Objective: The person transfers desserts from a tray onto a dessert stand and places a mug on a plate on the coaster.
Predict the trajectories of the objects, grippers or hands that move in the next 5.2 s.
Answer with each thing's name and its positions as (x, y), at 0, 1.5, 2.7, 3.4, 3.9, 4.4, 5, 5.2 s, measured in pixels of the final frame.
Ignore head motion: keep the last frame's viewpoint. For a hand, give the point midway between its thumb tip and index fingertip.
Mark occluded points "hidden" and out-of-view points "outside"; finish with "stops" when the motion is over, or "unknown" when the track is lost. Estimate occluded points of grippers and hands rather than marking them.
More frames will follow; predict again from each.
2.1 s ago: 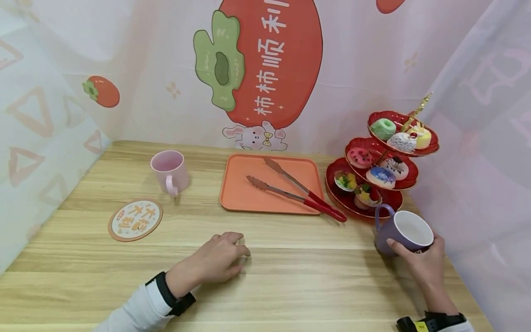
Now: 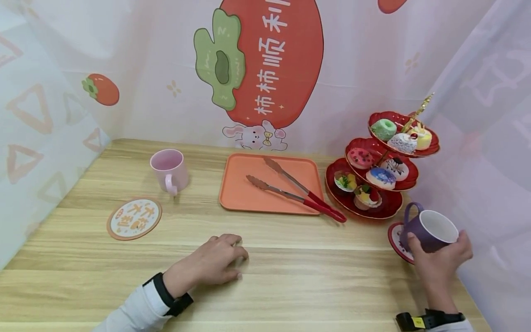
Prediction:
white coaster with orange rim and lettering: (134, 219) (134, 219) (134, 219) (137, 218) (138, 218) (138, 218) (150, 217) (161, 218)
left hand: (239, 269) (221, 245) (146, 210) (122, 218) (113, 214) (112, 212) (127, 211) (142, 211)
right hand: (437, 233) (313, 240) (295, 253) (295, 254) (296, 254) (296, 256) (295, 246) (297, 241)

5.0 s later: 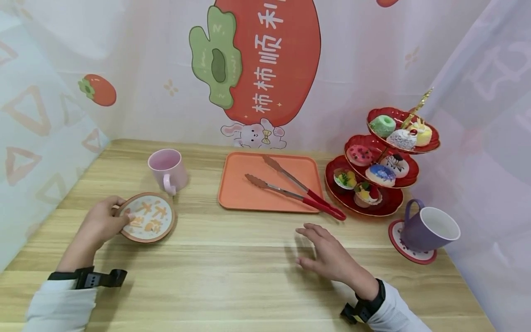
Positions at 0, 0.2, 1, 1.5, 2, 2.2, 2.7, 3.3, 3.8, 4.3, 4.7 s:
white coaster with orange rim and lettering: (147, 218) (158, 219) (203, 219) (236, 237) (260, 252) (266, 253) (270, 256) (287, 252) (314, 248) (341, 250) (357, 247)
left hand: (126, 212) (140, 212) (186, 215) (219, 232) (244, 244) (250, 246) (254, 247) (247, 246) (239, 248) (232, 251) (230, 258)
right hand: (293, 245) (295, 240) (289, 236) (290, 226) (278, 232) (276, 237) (279, 246) (295, 243) (324, 239) (350, 238) (369, 236)

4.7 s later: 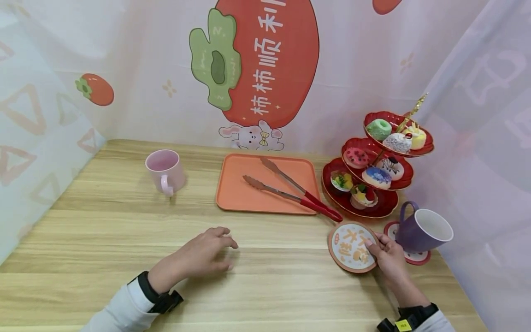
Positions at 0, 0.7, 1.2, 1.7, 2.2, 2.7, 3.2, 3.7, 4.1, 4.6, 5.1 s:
left hand: (229, 259) (228, 261) (226, 260) (226, 260) (224, 260) (223, 256) (221, 253) (215, 229) (188, 201) (169, 191) (162, 182)
right hand: (365, 237) (372, 237) (369, 238) (368, 241) (356, 237) (326, 241) (296, 249) (287, 254) (290, 255) stops

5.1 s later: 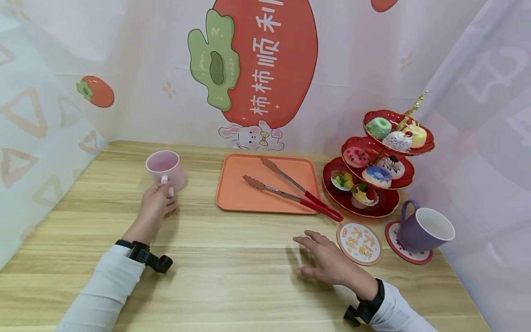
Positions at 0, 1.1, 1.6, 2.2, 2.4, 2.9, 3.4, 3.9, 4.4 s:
pink mug: (166, 172) (167, 173) (186, 176) (205, 185) (212, 190) (234, 203) (258, 223) (277, 247) (280, 251)
left hand: (162, 183) (164, 186) (175, 194) (186, 202) (191, 207) (208, 219) (227, 238) (242, 258) (244, 261)
right hand: (292, 256) (292, 256) (292, 255) (292, 251) (293, 245) (291, 240) (287, 238) (281, 245) (279, 250)

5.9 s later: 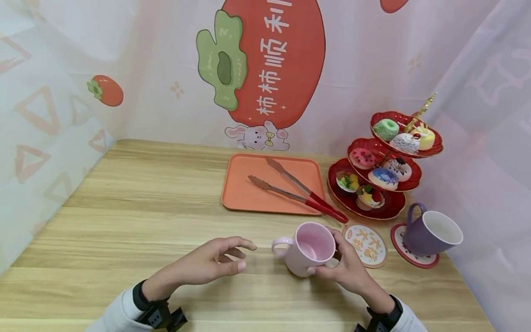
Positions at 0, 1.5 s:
pink mug: (310, 249) (373, 238)
left hand: (248, 258) (241, 266)
right hand: (311, 250) (377, 240)

